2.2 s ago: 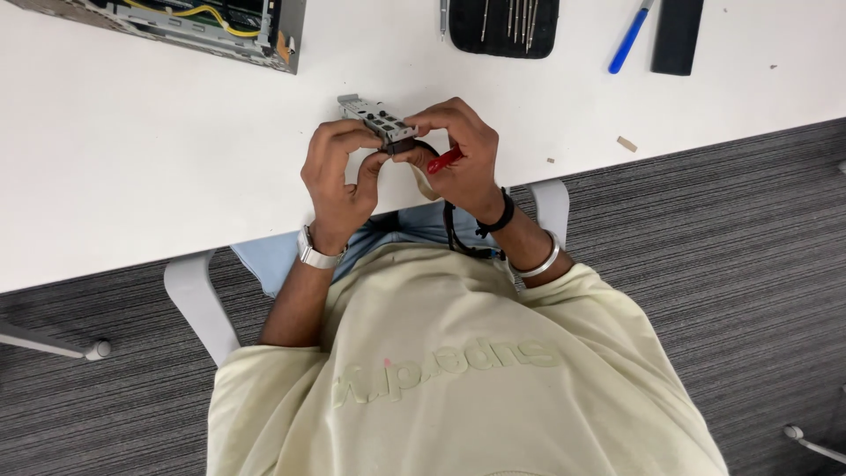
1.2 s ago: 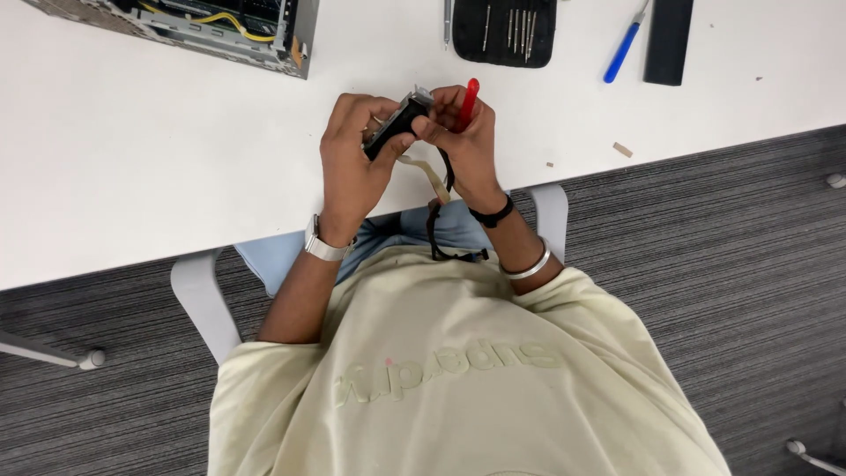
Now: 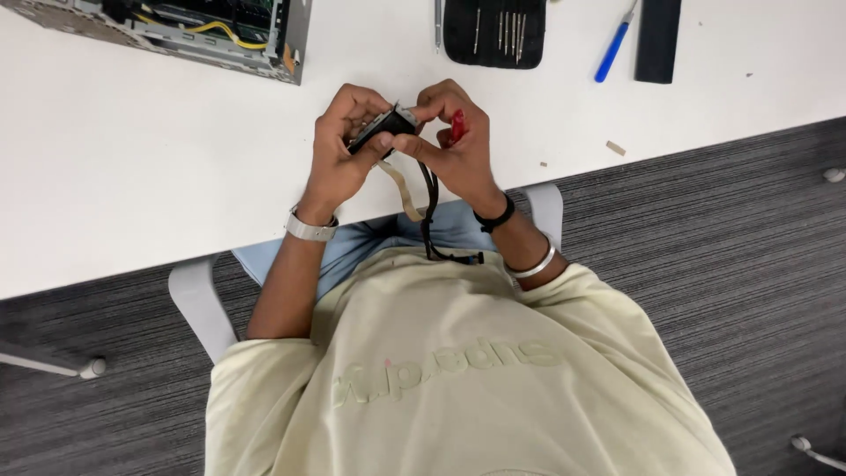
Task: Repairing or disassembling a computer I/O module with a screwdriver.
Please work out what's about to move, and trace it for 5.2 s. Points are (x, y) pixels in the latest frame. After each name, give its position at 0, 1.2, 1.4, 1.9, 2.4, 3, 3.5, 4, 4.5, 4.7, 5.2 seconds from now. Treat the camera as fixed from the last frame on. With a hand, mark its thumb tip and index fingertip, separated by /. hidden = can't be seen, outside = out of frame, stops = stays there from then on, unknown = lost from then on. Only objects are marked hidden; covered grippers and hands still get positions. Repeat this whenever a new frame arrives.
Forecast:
metal I/O module with cables: (382, 130) (398, 123) (400, 127) (389, 132) (353, 100) (384, 123) (402, 94) (394, 113) (394, 120) (379, 120) (315, 98)
red-handled screwdriver: (455, 130) (454, 108) (460, 113) (449, 107) (424, 163) (454, 163) (458, 168) (447, 165) (450, 126) (439, 116) (364, 70)
left hand: (393, 128)/(383, 104) (401, 136)/(417, 93) (395, 137)/(423, 96) (351, 85)/(398, 111) (293, 64)/(326, 55) (325, 109)/(336, 82) (328, 116)/(367, 80) (392, 133)/(376, 72) (373, 149)/(397, 103) (385, 137)/(374, 102) (342, 98)/(316, 76)
right hand: (399, 134)/(419, 119) (407, 142)/(396, 109) (414, 140)/(396, 110) (406, 110)/(381, 84) (379, 166)/(389, 122) (399, 152)/(424, 128) (413, 138)/(448, 127) (395, 170)/(415, 130) (404, 164)/(404, 120) (385, 143)/(391, 109) (312, 84)/(323, 79)

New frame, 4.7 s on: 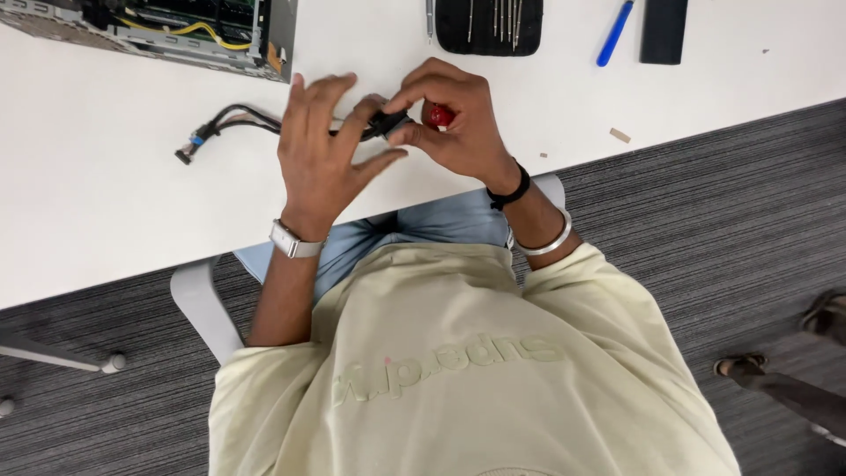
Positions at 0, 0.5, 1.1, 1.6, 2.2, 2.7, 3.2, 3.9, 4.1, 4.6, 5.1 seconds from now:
metal I/O module with cables: (381, 122) (317, 102) (390, 130) (392, 131) (396, 117) (394, 110) (394, 111) (392, 109) (393, 110) (395, 111) (402, 116)
red-handled screwdriver: (440, 116) (364, 72) (450, 129) (427, 149) (449, 113) (510, 91) (513, 83) (507, 93) (513, 92) (516, 94) (525, 84)
left hand: (387, 139)/(375, 103) (344, 100)/(317, 80) (404, 135)/(389, 118) (394, 135)/(397, 117) (409, 125)/(401, 104) (419, 120)/(395, 101) (419, 122)/(395, 102) (425, 121)/(392, 95) (428, 125)/(392, 96) (420, 122)/(392, 98) (421, 114)/(396, 100)
right hand: (387, 145)/(392, 110) (312, 88)/(323, 82) (402, 132)/(391, 110) (402, 119)/(404, 109) (403, 110)/(408, 102) (633, 6)/(561, 75) (627, 15)/(571, 75) (627, 50)/(557, 88) (632, 52)/(563, 90) (641, 56)/(570, 94) (613, 43)/(547, 61)

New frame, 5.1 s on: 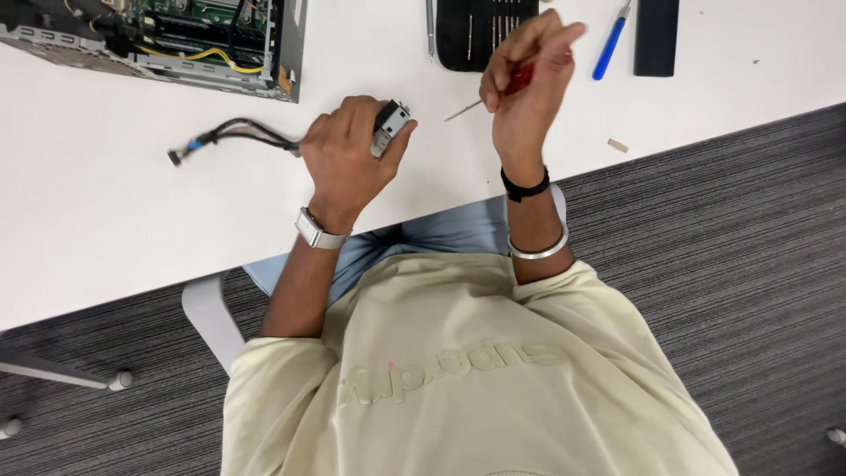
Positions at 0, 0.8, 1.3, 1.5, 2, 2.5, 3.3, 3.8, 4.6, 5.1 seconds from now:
metal I/O module with cables: (389, 124) (401, 110) (385, 108) (374, 113) (366, 128) (363, 127) (366, 128) (366, 126) (374, 133) (373, 132)
red-handled screwdriver: (505, 87) (446, 137) (440, 148) (440, 161) (516, 119) (469, 122) (462, 127) (476, 126) (467, 148) (463, 115)
left hand: (407, 121)/(382, 109) (414, 122)/(395, 83) (410, 150)/(411, 109) (409, 156)/(409, 125) (402, 157)/(401, 141) (402, 158)/(399, 141) (406, 159)/(401, 142) (407, 161)/(401, 141) (413, 167)/(407, 143) (413, 165)/(410, 141)
right hand: (587, 42)/(526, 63) (390, 149)/(407, 98) (423, 146)/(421, 118) (420, 148)/(424, 127) (569, 96)/(517, 123) (522, 88)/(486, 134) (507, 95)/(481, 138) (529, 103)/(488, 137) (511, 129)/(476, 160) (513, 65)/(481, 117)

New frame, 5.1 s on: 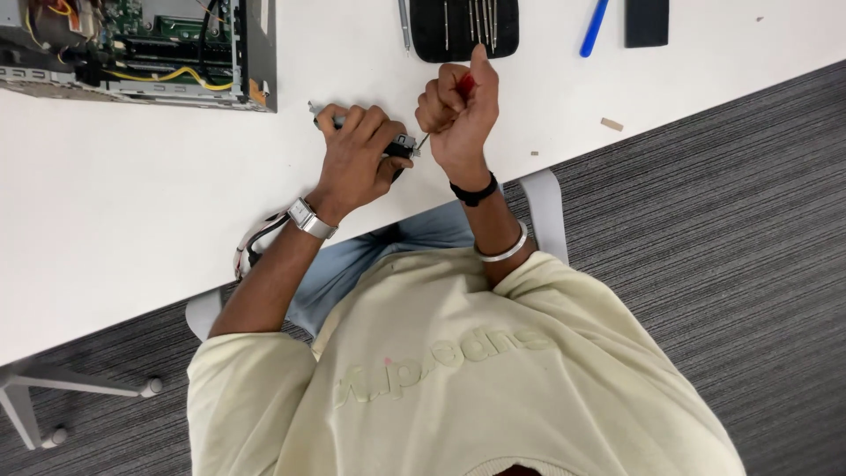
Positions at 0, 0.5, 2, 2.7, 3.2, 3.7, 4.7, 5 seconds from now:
metal I/O module with cables: (364, 131) (360, 135) (354, 129) (346, 123) (345, 126) (348, 125) (348, 86) (358, 142)
red-handled screwdriver: (449, 106) (470, 112) (461, 160) (456, 168) (456, 167) (457, 173) (423, 103) (418, 117)
left hand: (408, 161)/(402, 136) (400, 162)/(396, 143) (402, 161)/(392, 141) (393, 155)/(390, 138) (392, 157)/(389, 141) (389, 159)/(389, 146) (403, 109)/(399, 111) (403, 146)/(388, 118)
right hand: (495, 49)/(469, 106) (543, 69)/(491, 119) (466, 159)/(465, 152) (454, 171)/(449, 161) (456, 173)/(451, 163) (454, 173)/(451, 166) (411, 124)/(408, 80) (414, 131)/(413, 112)

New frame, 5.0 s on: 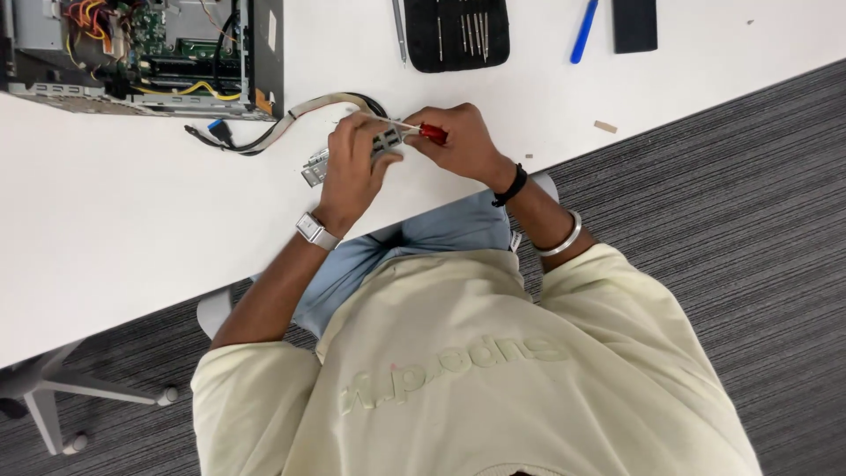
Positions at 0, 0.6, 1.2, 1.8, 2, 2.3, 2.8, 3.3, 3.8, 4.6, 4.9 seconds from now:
metal I/O module with cables: (354, 153) (399, 203) (360, 116) (364, 123) (360, 125) (361, 124) (362, 127) (359, 130) stops
red-handled screwdriver: (411, 127) (473, 122) (467, 154) (474, 154) (475, 152) (473, 155) (471, 158) (473, 156) (470, 158) (471, 148) (470, 155)
left hand: (399, 155)/(382, 129) (439, 217)/(437, 194) (402, 144)/(405, 124) (400, 134)/(421, 115) (398, 135)/(417, 120) (400, 136)/(422, 113) (403, 137)/(428, 113) (402, 141)/(429, 114) (401, 147)/(429, 117) (395, 146)/(416, 135) (392, 146)/(414, 134)
right hand: (407, 140)/(406, 123) (468, 128)/(461, 121) (471, 156)/(469, 148) stops

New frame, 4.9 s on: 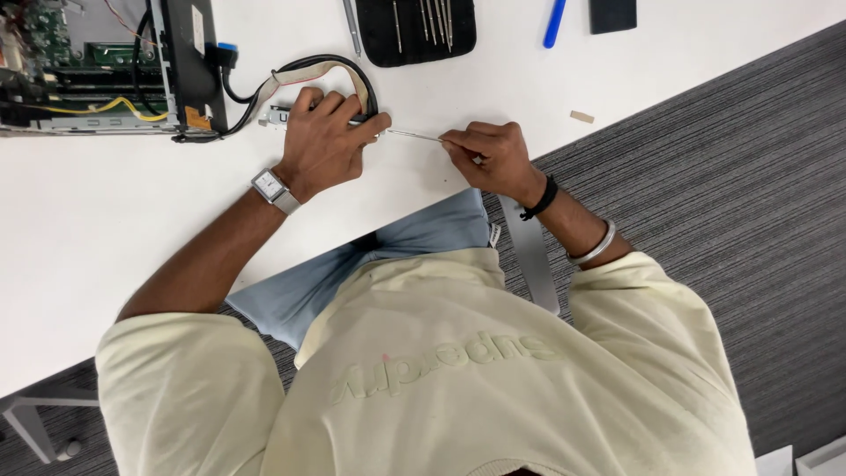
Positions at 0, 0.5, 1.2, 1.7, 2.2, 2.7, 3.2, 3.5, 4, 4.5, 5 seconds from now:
left hand: (364, 135)/(386, 121) (368, 134)/(387, 121) (368, 135)/(389, 123) (366, 136)/(386, 123) (366, 136)/(385, 123) (364, 135)/(385, 124) (365, 139)/(376, 104) (370, 138)/(385, 101) (369, 135)/(400, 93) (370, 136)/(381, 88) (369, 132)/(378, 89)

